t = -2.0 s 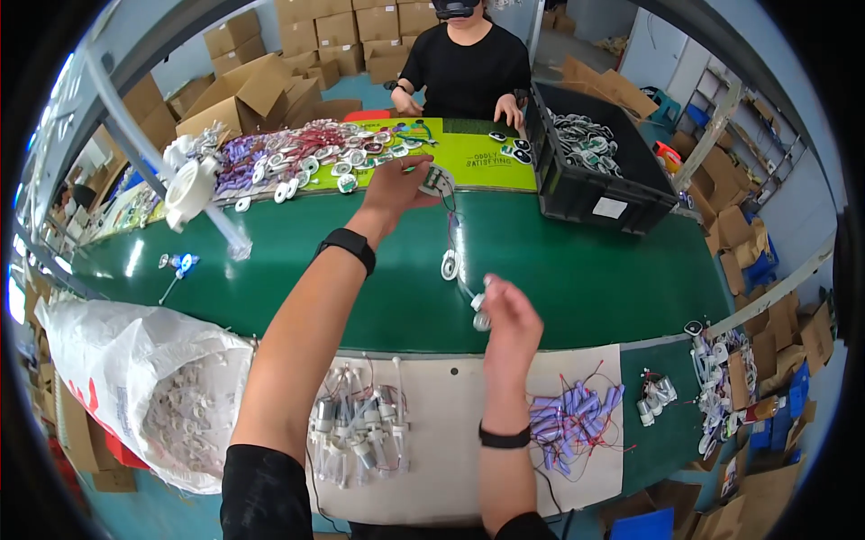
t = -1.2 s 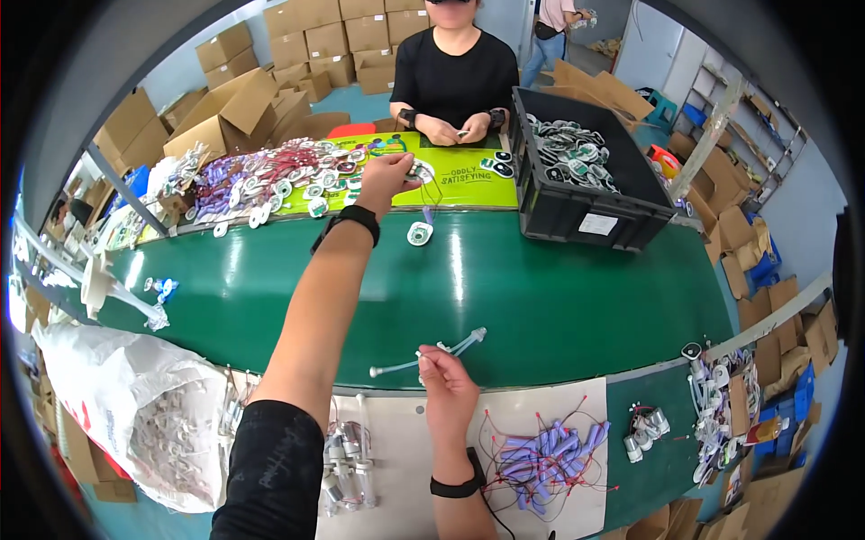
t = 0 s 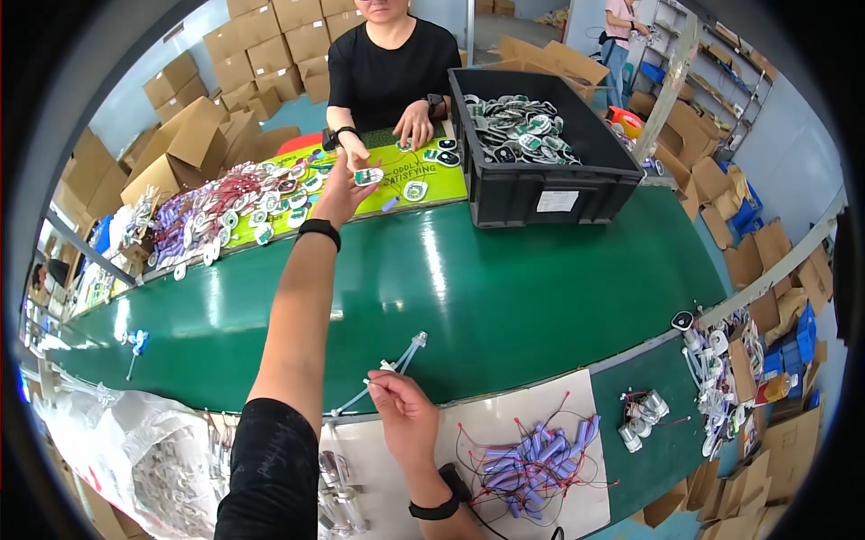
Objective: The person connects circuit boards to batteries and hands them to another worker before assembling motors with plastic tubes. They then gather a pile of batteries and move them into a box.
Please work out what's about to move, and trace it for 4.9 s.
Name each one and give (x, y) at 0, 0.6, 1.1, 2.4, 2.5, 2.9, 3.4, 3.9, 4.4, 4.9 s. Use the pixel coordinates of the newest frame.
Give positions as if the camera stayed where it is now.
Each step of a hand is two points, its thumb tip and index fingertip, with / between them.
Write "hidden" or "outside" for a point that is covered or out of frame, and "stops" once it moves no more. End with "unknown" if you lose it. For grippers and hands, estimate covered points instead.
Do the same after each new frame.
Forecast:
oval circuit board with wired battery and white cap: (368, 177) (360, 125) (360, 125) hidden hidden hidden hidden hidden hidden hidden
pump motor with clear tubes: (391, 369) (374, 385) (388, 387) (415, 360) (418, 357) (413, 362) (394, 398) (404, 439) (386, 515) (369, 465)
left hand: (341, 148)/(364, 169) (323, 171)/(318, 181) (235, 505)/(221, 483) outside outside outside (260, 516)/(228, 509) (253, 514)/(226, 504) (252, 514)/(227, 503) (245, 513)/(223, 502)
right hand: (374, 389)/(373, 381) (367, 387)/(367, 378) (389, 368)/(389, 356) (424, 325)/(425, 305) (427, 321)/(429, 301) (420, 327)/(421, 308) (402, 366)/(403, 350) (410, 397)/(406, 377) (389, 486)/(386, 467) (359, 423)/(359, 417)

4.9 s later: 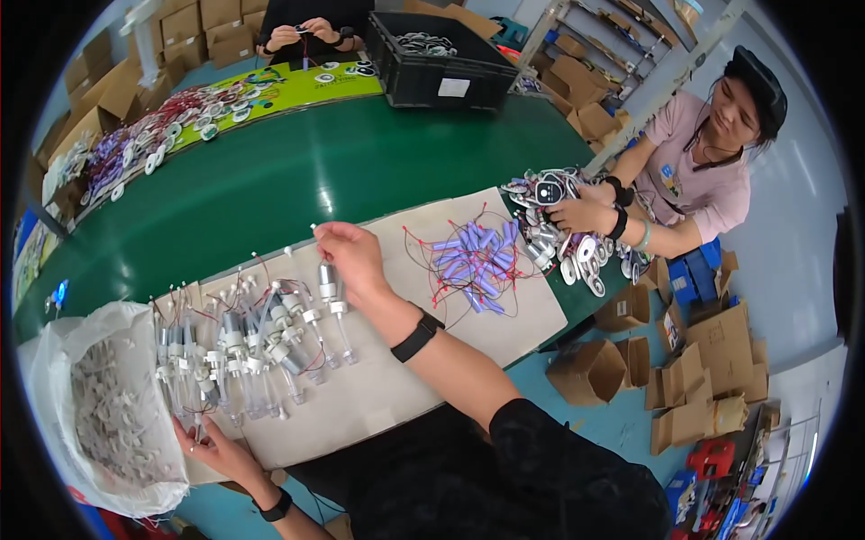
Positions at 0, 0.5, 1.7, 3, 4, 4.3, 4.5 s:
pump motor with clear tubes: (328, 286) (366, 285) hidden hidden hidden hidden (436, 248)
oval circuit board with wired battery and white cap: hidden (540, 200) (545, 200) (552, 207) (652, 148) (618, 84) (521, 55)
left hand: (202, 420)/(175, 416) (194, 424)/(168, 423) (518, 208)/(527, 198) (550, 208)/(551, 204) (655, 140)/(651, 137) (614, 76)/(606, 69) (515, 60)/(508, 49)
right hand: (317, 232)/(316, 231) (316, 251)/(317, 251) (314, 266)/(307, 253) (284, 289)/(270, 288) (313, 258)/(307, 263) (312, 260)/(308, 258) (330, 247)/(328, 239)

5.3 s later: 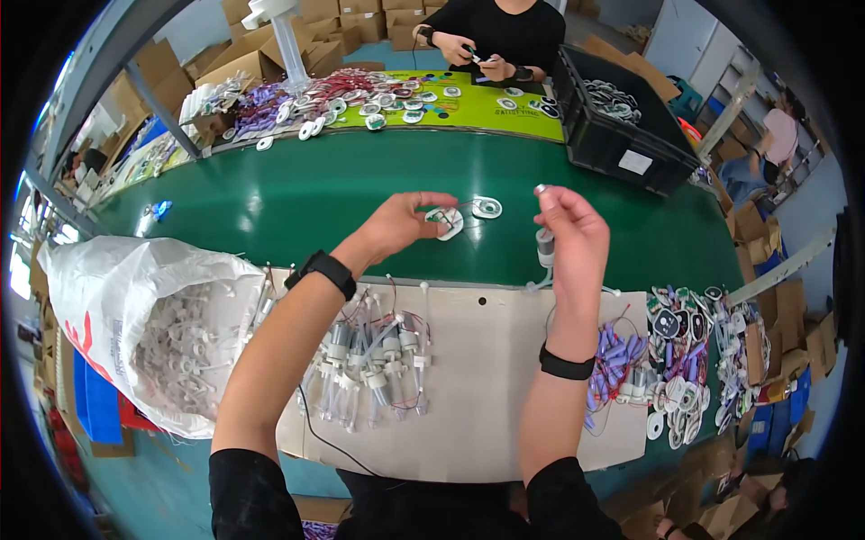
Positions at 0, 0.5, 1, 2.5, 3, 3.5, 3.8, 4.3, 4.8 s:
pump motor with clear tubes: (545, 247) (506, 254) hidden (433, 209) (373, 209) stops
oval circuit board with wired battery and white cap: (445, 221) (447, 204) (463, 206) (403, 165) (331, 198) stops
pump motor with clear tubes: hidden hidden hidden hidden hidden (408, 337) (416, 336) (455, 381) (467, 382)
left hand: (445, 229)/(449, 207) (437, 207)/(442, 194) (453, 200)/(458, 188) (389, 162)/(390, 157) (322, 172)/(314, 174) (309, 401)/(301, 372) (408, 430)/(408, 409) (398, 412)/(405, 391) (444, 450)/(468, 421)
right hand: (548, 195)/(543, 190) (481, 214)/(479, 209) (473, 215)/(473, 206) (550, 195)/(555, 177) (540, 198)/(540, 190) (436, 341)/(451, 324) (433, 357)/(454, 326) (475, 380)/(478, 357) (459, 385)/(466, 373)

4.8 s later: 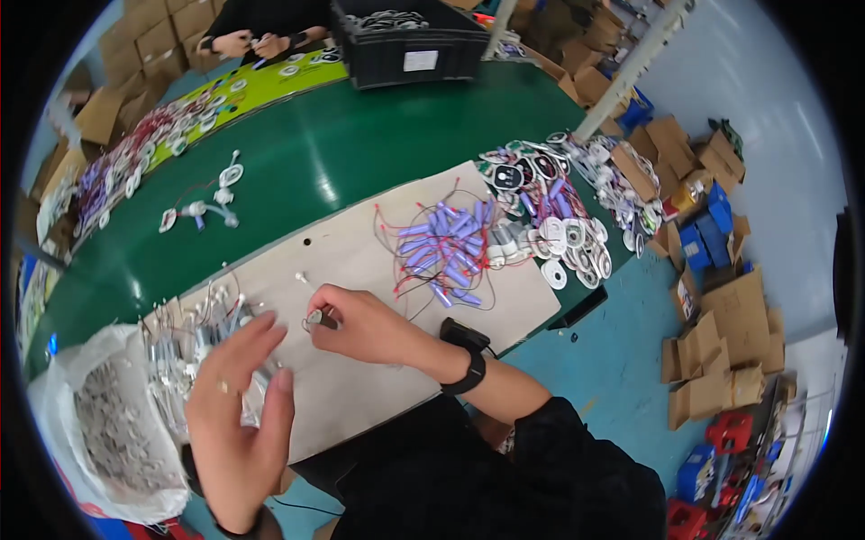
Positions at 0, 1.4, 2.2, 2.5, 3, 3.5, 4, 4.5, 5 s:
pump motor with clear tubes: (322, 319) (328, 313) (339, 192) (311, 193) (303, 193) (291, 195) (290, 195) stops
oval circuit board with wired battery and white cap: hidden (583, 69) (275, 158) (269, 172) (268, 165) (270, 165) (268, 175) stops
left hand: (283, 377)/(281, 333) (586, 53)/(578, 55) (263, 163)/(263, 143) (260, 174)/(269, 166) (271, 176)/(271, 173) (271, 179)/(269, 171) (258, 177)/(258, 159) (260, 181)/(261, 160) (265, 179)/(264, 158)
right hand: (314, 324)/(317, 311) (303, 285)/(288, 289) (309, 153)/(305, 142) (294, 163)/(287, 152) (284, 171)/(284, 166) stops

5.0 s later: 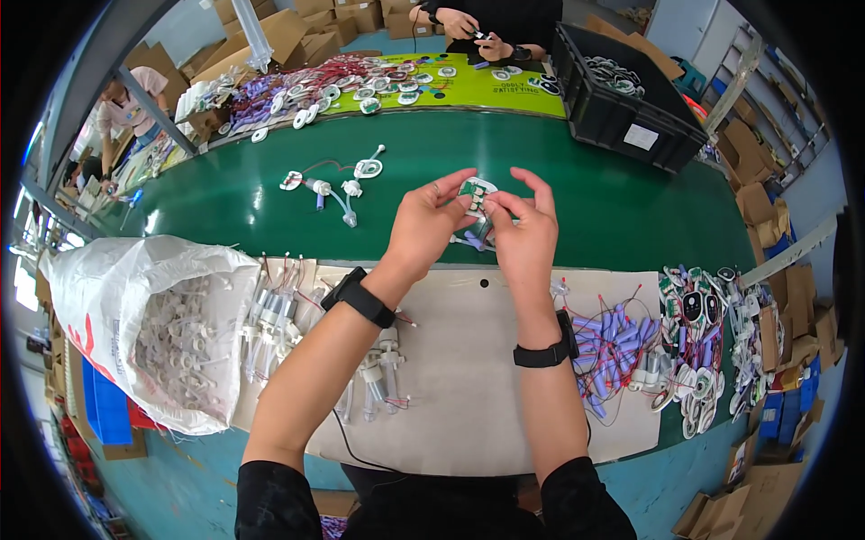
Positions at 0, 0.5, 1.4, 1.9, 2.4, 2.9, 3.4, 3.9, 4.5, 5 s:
pump motor with clear tubes: (487, 232) (487, 236) (478, 235) (480, 242) (479, 247) (449, 196) (421, 186) stops
oval circuit board with wired battery and white cap: (477, 197) (479, 196) (479, 191) (470, 194) (472, 198) (411, 146) (378, 170) stops
pump motor with clear tubes: hidden hidden hidden hidden hidden hidden (379, 335) (401, 333) (529, 350) (627, 484)
left hand: (467, 199)/(471, 174) (470, 200)/(474, 175) (467, 193)/(470, 169) (460, 195)/(465, 171) (462, 199)/(466, 177) (407, 145)/(412, 131) (321, 207)/(322, 189) (387, 380)/(372, 348) (369, 385)/(362, 355) (568, 339)/(576, 304)
right hand: (491, 205)/(491, 197) (495, 203)/(493, 195) (490, 200)/(488, 192) (488, 204)/(484, 196) (485, 207)/(478, 199) (591, 185)/(595, 164) (454, 271)/(453, 257) (411, 330)/(433, 312) (514, 323)/(503, 307) (628, 471)/(605, 457)

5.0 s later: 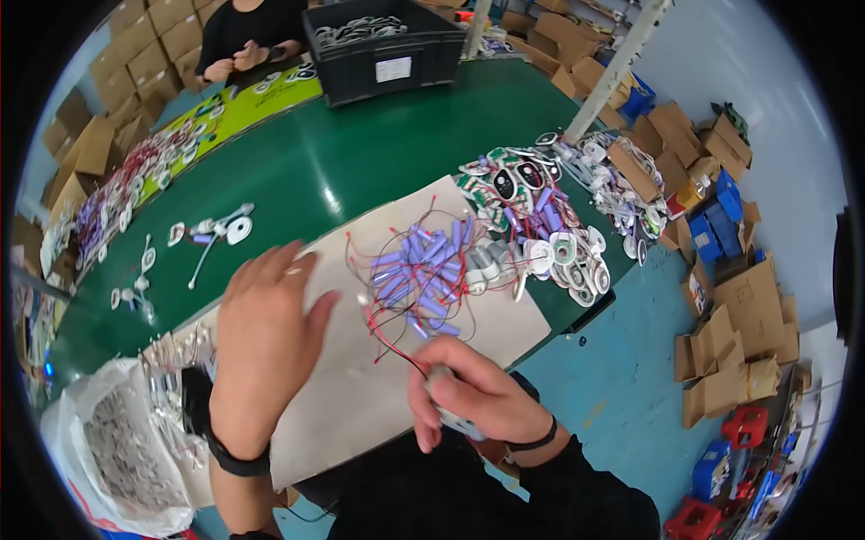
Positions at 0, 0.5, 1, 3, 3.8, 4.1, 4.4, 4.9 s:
pump motor with clear tubes: (449, 398) (606, 383) (616, 384) (289, 236) (270, 239) (266, 240) (256, 249) (255, 260)
oval circuit board with wired battery and white cap: hidden (503, 182) (500, 170) (260, 241) (254, 241) stops
left hand: (319, 286)/(309, 252) (514, 185)/(488, 178) (502, 181)/(503, 156) (245, 244)/(246, 233) (257, 241)/(263, 237) (255, 244)/(257, 235) (242, 246)/(236, 231) (242, 245)/(240, 230)
right hand: (438, 384)/(413, 378) (636, 374)/(622, 368) (646, 377)/(634, 370) (280, 213)/(279, 210) (269, 233)/(265, 228) (267, 235)/(264, 229) (260, 229)/(256, 224) (257, 234)/(253, 231)

